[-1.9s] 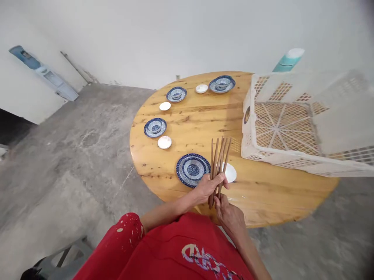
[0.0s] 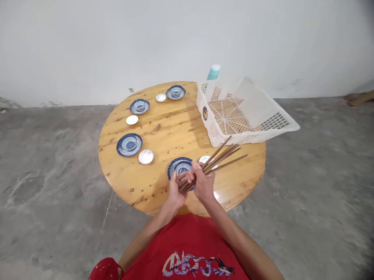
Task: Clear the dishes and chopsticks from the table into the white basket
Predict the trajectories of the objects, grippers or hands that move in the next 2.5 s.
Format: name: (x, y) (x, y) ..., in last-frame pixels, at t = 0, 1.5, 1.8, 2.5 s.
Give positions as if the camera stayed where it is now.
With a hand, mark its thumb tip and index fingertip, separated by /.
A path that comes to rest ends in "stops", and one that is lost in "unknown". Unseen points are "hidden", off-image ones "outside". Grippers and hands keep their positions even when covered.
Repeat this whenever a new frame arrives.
bundle of brown wooden chopsticks: (209, 166) (205, 157) (226, 149) (229, 157)
left hand: (177, 170)/(187, 174) (211, 184)/(208, 190) (226, 176)/(225, 179) (220, 153)/(211, 146)
right hand: (192, 162)/(196, 173) (203, 149)/(202, 161) (226, 148)/(223, 160) (223, 158)/(227, 166)

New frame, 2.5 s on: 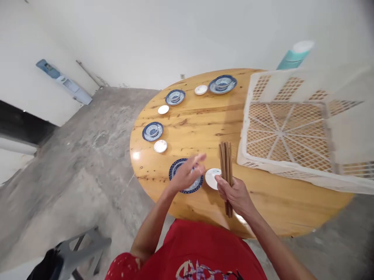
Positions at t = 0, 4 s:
left hand: (206, 169)/(209, 158) (174, 196)/(179, 198)

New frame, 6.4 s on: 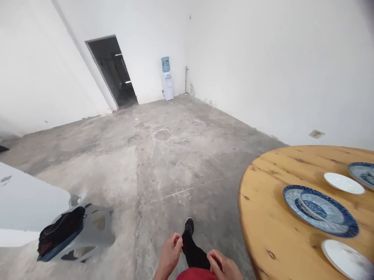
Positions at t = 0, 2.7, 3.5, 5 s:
right hand: (207, 246)/(208, 256) (296, 109)/(289, 112) (370, 122)/(354, 128) outside

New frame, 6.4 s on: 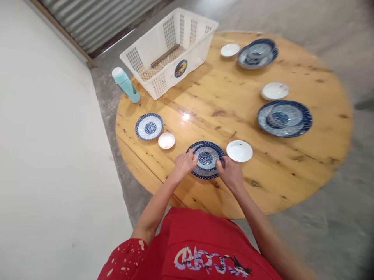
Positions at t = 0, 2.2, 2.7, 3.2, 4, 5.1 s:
blue and white patterned bowl: (206, 157) (349, 119) (311, 106) (292, 113) (287, 115) outside
blue and white patterned bowl: (206, 159) (347, 122) (310, 108) (291, 115) (285, 117) outside
blue and white patterned bowl: (285, 116) (285, 116) (285, 116) (288, 116) (292, 117) outside
left hand: (193, 156)/(193, 154) (328, 127)/(316, 130) (296, 115)/(284, 117) (289, 121)/(272, 116) (284, 119)/(273, 123) outside

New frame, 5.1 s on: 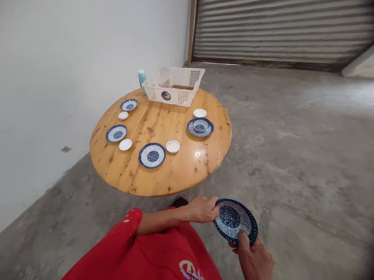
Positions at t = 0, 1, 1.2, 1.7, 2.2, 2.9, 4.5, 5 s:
blue and white patterned bowl: (235, 222) (220, 125) (211, 120) (207, 121) (206, 125) (204, 127) (221, 126) (237, 127)
blue and white patterned bowl: (234, 223) (220, 126) (212, 121) (208, 122) (207, 126) hidden hidden hidden
left hand: (219, 209)/(218, 207) (209, 125)/(207, 128) (203, 121)/(201, 125) (200, 124)/(198, 127) (200, 126)/(196, 128) (198, 126)/(194, 127) (217, 124)/(208, 128) (233, 125)/(223, 127)
right hand: (241, 230)/(239, 239) (226, 126)/(226, 132) (217, 121)/(218, 126) (213, 121)/(214, 124) (212, 124)/(211, 125) (210, 124)/(209, 123) (228, 121)/(219, 125) (244, 125)/(234, 128)

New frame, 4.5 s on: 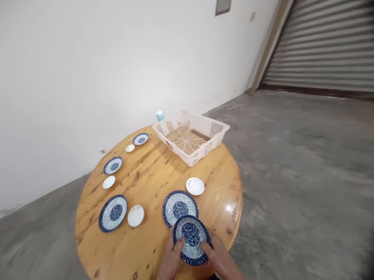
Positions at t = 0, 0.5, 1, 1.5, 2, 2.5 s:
blue and white patterned bowl: (192, 238) (215, 264) (282, 252) (289, 212) (235, 137) (202, 125)
blue and white patterned bowl: hidden hidden hidden hidden (235, 138) (202, 126)
blue and white patterned bowl: hidden hidden hidden hidden (235, 139) (202, 127)
blue and white patterned bowl: hidden hidden hidden hidden (235, 135) (202, 125)
left hand: (184, 233)/(181, 221) (201, 258)/(200, 238) (265, 249)/(253, 230) (281, 214)/(260, 199) (236, 139)/(226, 139) (200, 127)/(201, 128)
right hand: (202, 241)/(194, 231) (224, 276)/(215, 256) (299, 261)/(281, 251) (302, 212)/(299, 218) (240, 139)/(246, 144) (207, 130)/(205, 129)

